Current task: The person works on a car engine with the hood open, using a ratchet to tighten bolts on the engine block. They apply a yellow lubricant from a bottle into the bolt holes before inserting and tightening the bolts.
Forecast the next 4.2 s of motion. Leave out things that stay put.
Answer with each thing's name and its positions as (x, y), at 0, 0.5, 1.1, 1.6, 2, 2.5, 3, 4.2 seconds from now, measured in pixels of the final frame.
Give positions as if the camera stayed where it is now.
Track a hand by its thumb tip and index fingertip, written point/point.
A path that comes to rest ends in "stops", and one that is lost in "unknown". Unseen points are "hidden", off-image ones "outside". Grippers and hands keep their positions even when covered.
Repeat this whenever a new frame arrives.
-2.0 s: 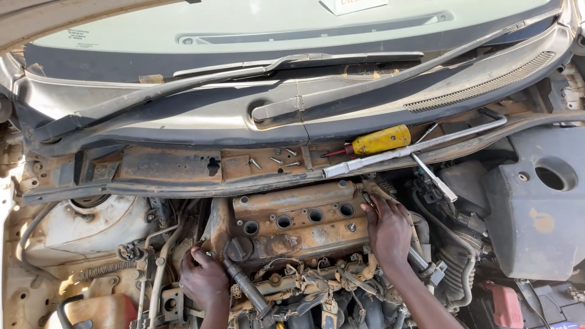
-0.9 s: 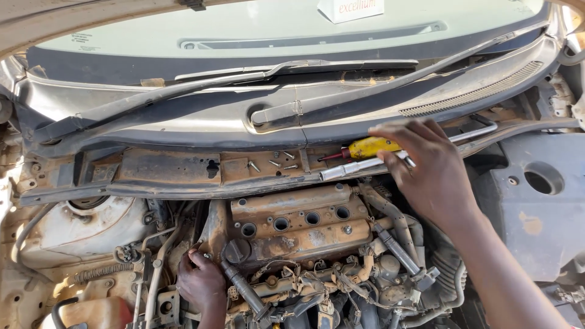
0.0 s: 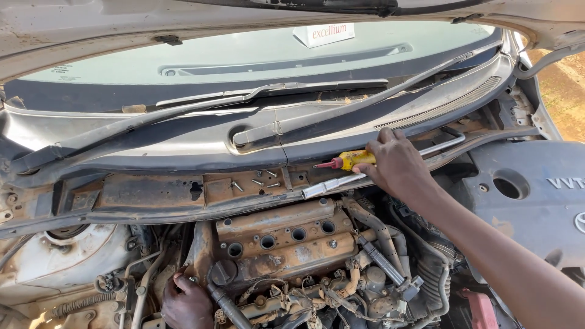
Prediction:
yellow oil bottle with red nozzle: (356, 160) (362, 156) (389, 119) (380, 125) stops
long L-shaped socket wrench: (364, 175) (364, 175) (364, 175) (389, 186) (286, 248) (232, 241) (239, 223) (236, 228)
left hand: (175, 277)/(181, 276) (176, 278)/(181, 277) (175, 276)/(186, 271) (177, 280)/(184, 275) (176, 278)/(176, 278) (176, 280)/(182, 274) (176, 277)/(174, 278) (271, 239)/(257, 230)
right hand: (355, 170)/(370, 150) (353, 159)/(350, 143) (425, 122)/(423, 125) (431, 156)/(416, 159) (371, 184)/(353, 174) (324, 173)/(321, 177) (250, 167)/(243, 159) (228, 202)/(203, 175)

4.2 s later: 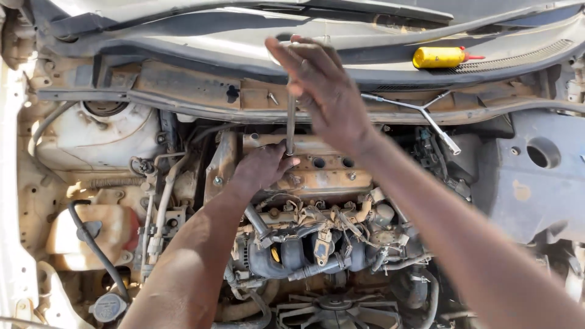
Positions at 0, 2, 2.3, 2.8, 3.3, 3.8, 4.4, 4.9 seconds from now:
long L-shaped socket wrench: (292, 114) (291, 55) (304, 81) (314, 92) (305, 88) stops
left hand: (296, 159)/(281, 151) (337, 90)/(336, 79) (312, 78)/(319, 93) (322, 79)/(326, 92) (319, 92)/(320, 100) (323, 90)/(328, 101) (319, 93)/(321, 104) (321, 90)/(325, 101)
right hand: (290, 84)/(277, 45) (288, 72)/(289, 65) (284, 67)/(293, 57) (289, 61)/(289, 58) (303, 17)/(291, 34) (309, 38)/(293, 46) (300, 39)/(302, 22) (302, 41)/(305, 31)

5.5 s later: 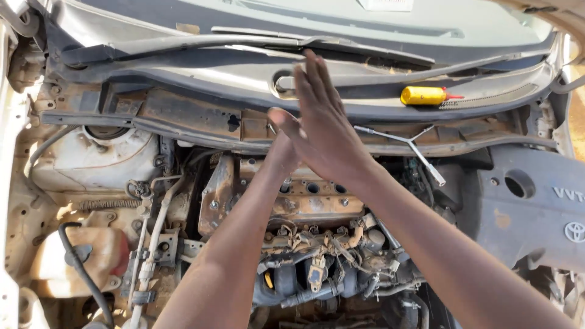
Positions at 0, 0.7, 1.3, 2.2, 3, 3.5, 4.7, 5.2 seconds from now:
long L-shaped socket wrench: (305, 125) (306, 123) (309, 123) hidden (309, 124) (307, 125) (310, 125) (324, 114)
left hand: (314, 132)/(318, 141) (314, 130)/(316, 142) (318, 130)/(321, 138) (315, 134)/(319, 135) (317, 128)/(320, 140) (317, 128)/(321, 138) (317, 145)/(312, 155) (328, 132)/(326, 137)
right hand: (279, 108)/(299, 59) (261, 72)/(275, 61) (282, 71)/(282, 71) (290, 102)/(282, 81) (312, 62)/(310, 98) (313, 62)/(310, 96) (314, 80)/(306, 78) (329, 49)/(329, 50)

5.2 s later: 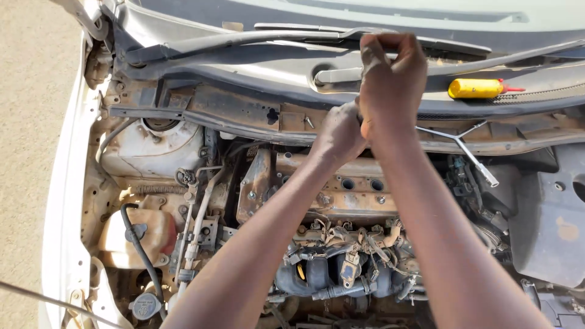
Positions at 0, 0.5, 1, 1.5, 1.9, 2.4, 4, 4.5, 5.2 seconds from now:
long L-shaped socket wrench: (360, 108) (317, 85) (318, 99) (297, 105) (285, 172) (287, 167) (283, 172) hidden hidden
left hand: (364, 126)/(362, 131) (325, 87)/(312, 115) (340, 89)/(326, 125) (304, 121)/(309, 123) (301, 110)/(305, 129) (307, 119)/(308, 132) (310, 131)/(312, 134) (306, 130)/(311, 132) (305, 138)/(296, 147)
right hand: (368, 40)/(368, 41) outside (264, 23)/(276, 19) (282, 53)/(266, 48) (259, 67)/(253, 45) (239, 81)/(255, 75) (262, 100)/(245, 60) (243, 120)/(241, 81) (260, 106)/(255, 73)

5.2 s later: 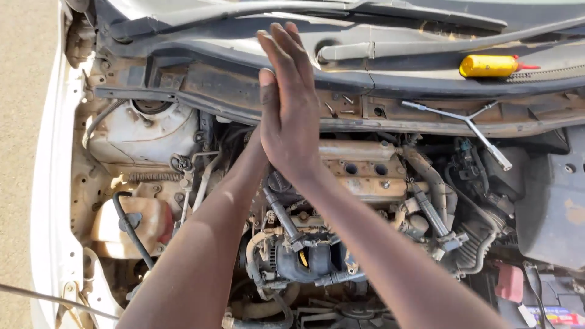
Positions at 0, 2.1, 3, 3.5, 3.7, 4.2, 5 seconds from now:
long L-shaped socket wrench: hidden (282, 157) (289, 98) (286, 151) (284, 144) (292, 87) (293, 95)
left hand: (309, 118)/(300, 127) (311, 105)/(312, 103) (311, 96)/(312, 119) (312, 103)/(312, 113) (312, 99)/(312, 110) (284, 100)/(304, 118) (305, 107)/(306, 101)
right hand: (267, 76)/(261, 37) (276, 76)/(243, 42) (274, 67)/(285, 75) (265, 87)/(249, 64) (213, 38)/(246, 74) (286, 89)/(293, 38) (299, 53)/(297, 65)

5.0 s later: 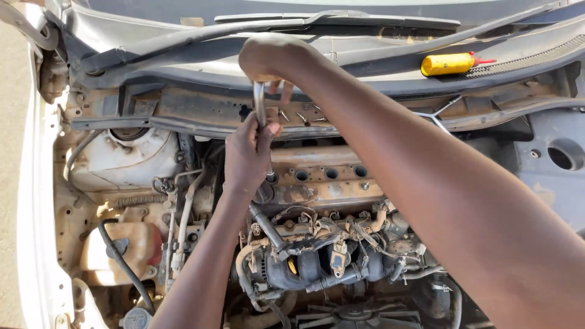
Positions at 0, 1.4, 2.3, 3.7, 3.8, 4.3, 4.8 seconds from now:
long L-shaped socket wrench: (261, 114) (275, 116) (268, 112) (398, 80) (387, 92) (353, 110) (353, 105)
left hand: (273, 125)/(274, 119) (283, 121)/(284, 123) (275, 122)/(282, 128) (414, 68)/(421, 82) (400, 80)/(406, 86) (360, 110)/(357, 94) (360, 122)/(357, 111)
right hand: (262, 75)/(264, 85) (256, 81)/(255, 87) (266, 127)/(266, 98) unknown

